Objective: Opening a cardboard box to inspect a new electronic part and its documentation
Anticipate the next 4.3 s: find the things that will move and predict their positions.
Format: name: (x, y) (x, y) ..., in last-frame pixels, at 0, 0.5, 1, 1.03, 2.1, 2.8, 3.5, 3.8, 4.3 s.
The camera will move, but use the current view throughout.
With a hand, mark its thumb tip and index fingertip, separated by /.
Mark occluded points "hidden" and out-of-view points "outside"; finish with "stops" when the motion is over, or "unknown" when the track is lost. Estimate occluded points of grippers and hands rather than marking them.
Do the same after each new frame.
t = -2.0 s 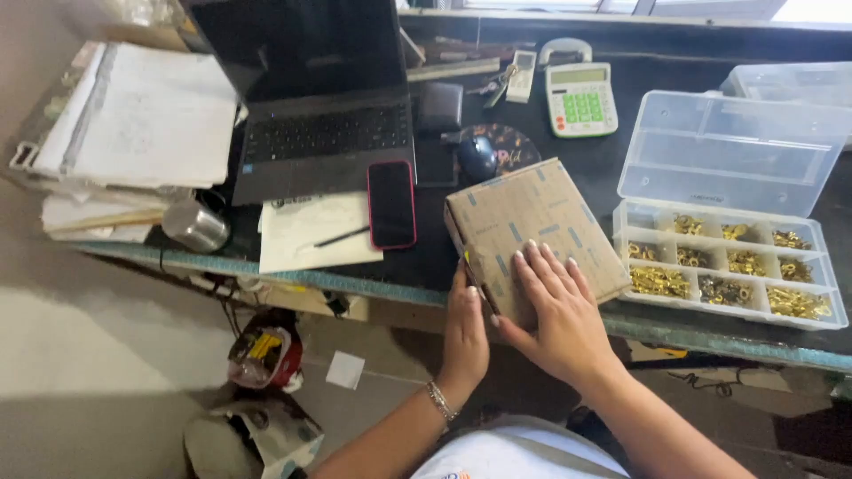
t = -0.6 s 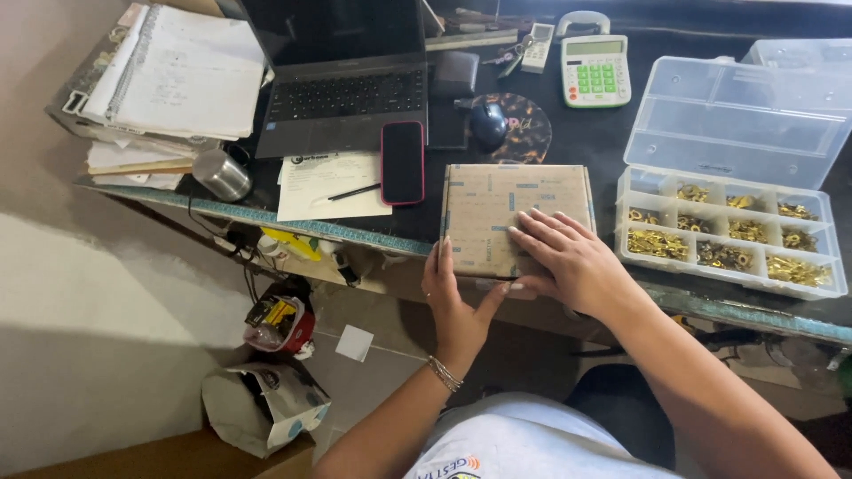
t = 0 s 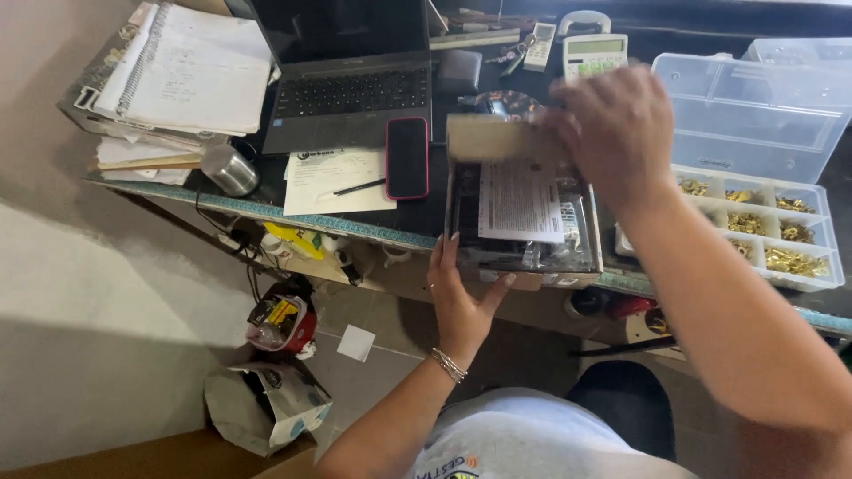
cardboard box: (522, 213) (525, 188) (524, 193) (524, 193) (532, 169) stops
white leaflet with QR code: (519, 202) (519, 202) (519, 202) (519, 202) (661, 261) (666, 291) (696, 269) (605, 280) (615, 284)
folded white instruction sheet: hidden hidden hidden hidden (518, 218) (529, 230) (577, 256) (550, 277) (569, 335)
left hand: (512, 283)/(455, 239) (509, 286)/(462, 245) (509, 281)/(462, 244) (510, 281)/(462, 245) (515, 283)/(498, 235) (512, 276)/(518, 250) (540, 306)/(517, 266) (565, 349)/(544, 285) (556, 323)/(537, 283)
right hand: (544, 109)/(560, 98) (561, 115)/(574, 60) (561, 148)/(564, 133) (562, 149)/(564, 130) (685, 294)/(676, 258) (694, 305)/(665, 287) (654, 333)/(689, 282) (571, 360)/(584, 296) (568, 377)/(598, 314)

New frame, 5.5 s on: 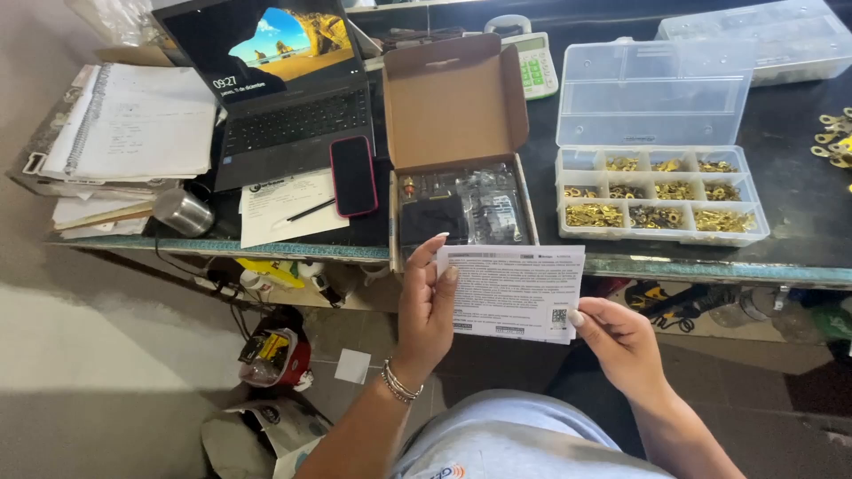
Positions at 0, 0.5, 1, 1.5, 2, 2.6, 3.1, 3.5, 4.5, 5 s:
white leaflet with QR code: (511, 293) (528, 285) (311, 163) (296, 162) stops
folded white instruction sheet: hidden hidden (552, 285) (568, 290) (622, 267) (617, 309) (610, 308) (619, 308) (620, 312) (613, 314)
left hand: (451, 277)/(448, 244) (479, 292)/(474, 278) (285, 187)/(285, 193) (274, 185)/(232, 186) (451, 266)/(439, 215) (449, 256)/(448, 250) (460, 265)/(455, 208) (449, 215)/(446, 192) (467, 263)/(479, 226) (460, 268)/(504, 235)
right hand: (574, 319)/(561, 306) (585, 308)/(582, 303) (601, 313)/(600, 309) (620, 324)/(616, 319) (656, 312)/(657, 305) (652, 350)/(653, 343) (646, 349)/(646, 342) (652, 350)/(653, 344) stops

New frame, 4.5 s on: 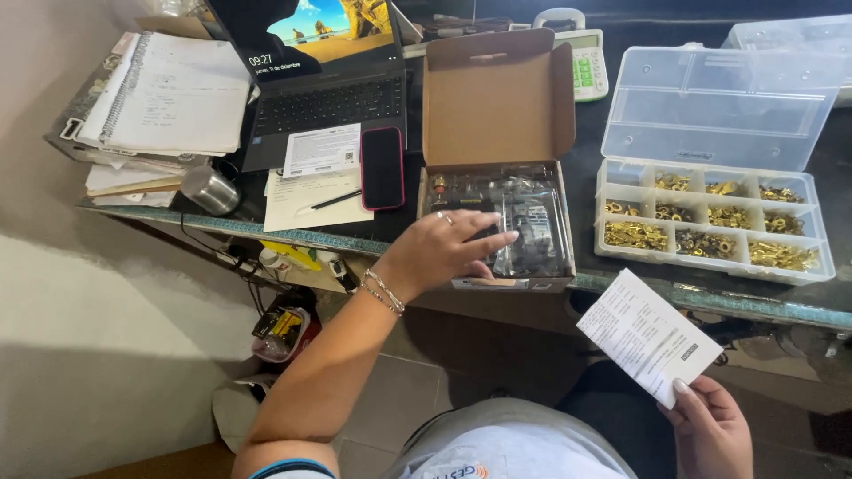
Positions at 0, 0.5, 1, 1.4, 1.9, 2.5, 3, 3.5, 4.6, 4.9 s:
folded white instruction sheet: (648, 337) (641, 338) (651, 342) (651, 337) (654, 337) (656, 341) (646, 341) (649, 340) (624, 329) (632, 333)
clear plastic bag of electronic parts: (501, 224) (501, 221) (500, 222) (500, 216) (502, 218) (498, 218) (505, 206) (503, 202) (491, 212) (491, 212)
left hand: (494, 272)/(511, 236) (485, 276)/(535, 247) (485, 257)/(539, 238) (495, 221)/(515, 224) (483, 246)/(517, 241) (497, 271)/(514, 270) (492, 251)/(504, 247) (468, 282)/(528, 212) (474, 230)/(516, 226) (474, 246)/(505, 242)
right hand: (680, 384)/(681, 379) (674, 384)/(675, 379) (683, 390)/(685, 386) (685, 385)/(684, 377) (686, 386)/(690, 379) (688, 390)/(690, 383) (680, 389)/(681, 383) (682, 390)/(683, 381) (659, 375)/(659, 367) (664, 380)/(667, 371)

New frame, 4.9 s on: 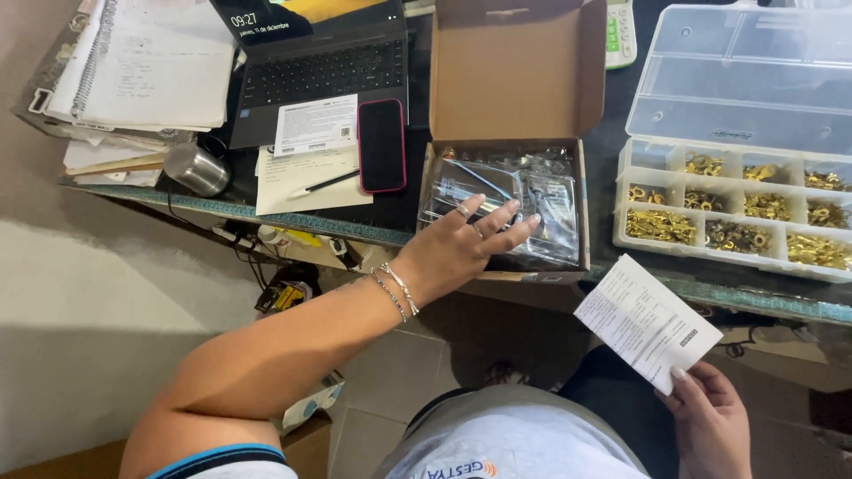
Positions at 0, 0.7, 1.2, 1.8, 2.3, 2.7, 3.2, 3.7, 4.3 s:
folded white instruction sheet: (647, 323) (656, 325) (507, 318) (499, 348) (490, 345) (527, 380) (596, 307) (552, 218) hidden
clear plastic bag of electronic parts: (506, 206) (531, 150) outside outside (492, 73) (489, 187) (497, 231) stops
left hand: (483, 234)/(517, 231) (485, 196)/(467, 205) (485, 189)/(481, 189) (482, 160)/(458, 183) (486, 251)/(507, 212) (469, 236)/(517, 242) (491, 280)/(519, 242) (492, 277)/(491, 257) (436, 218)/(417, 195)
right hand: (678, 373)/(682, 363) (686, 372)/(690, 361) (549, 300)/(544, 302) (545, 315)/(545, 314) (542, 315)/(543, 316) (589, 352)/(584, 352) (660, 326)/(663, 336) (610, 237)/(627, 210) (545, 238)/(588, 194)

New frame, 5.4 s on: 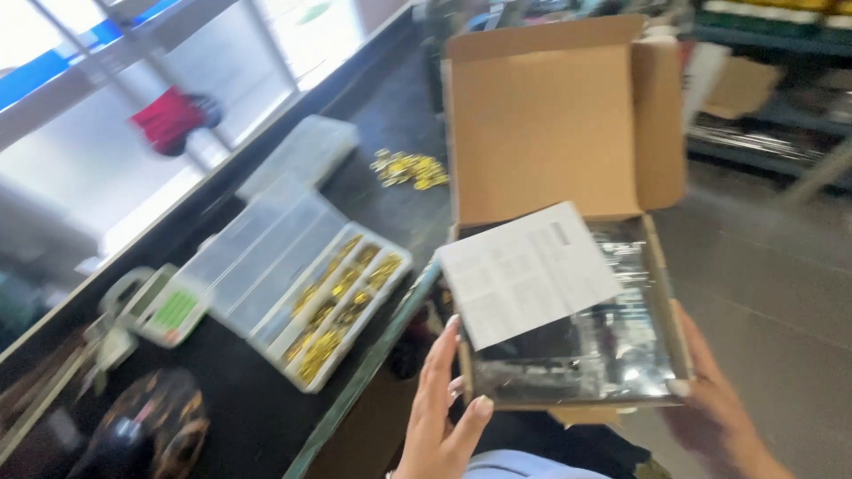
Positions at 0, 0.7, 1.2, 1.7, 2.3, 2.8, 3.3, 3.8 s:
cardboard box: (559, 246) outside outside outside outside outside outside outside
right hand: (675, 386)/(659, 302) outside outside outside outside outside outside outside

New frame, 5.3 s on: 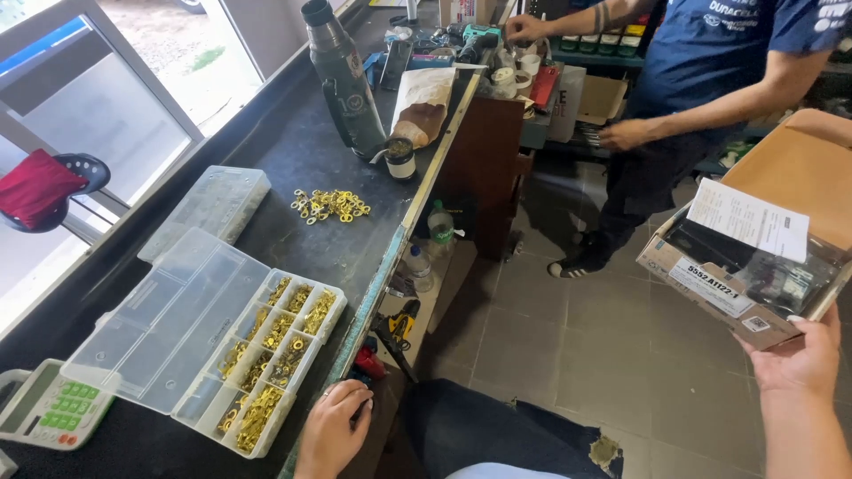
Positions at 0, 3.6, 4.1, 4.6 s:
cardboard box: (756, 246) hidden (291, 445) outside
left hand: (368, 404)/(373, 396) (313, 458)/(282, 442) outside outside

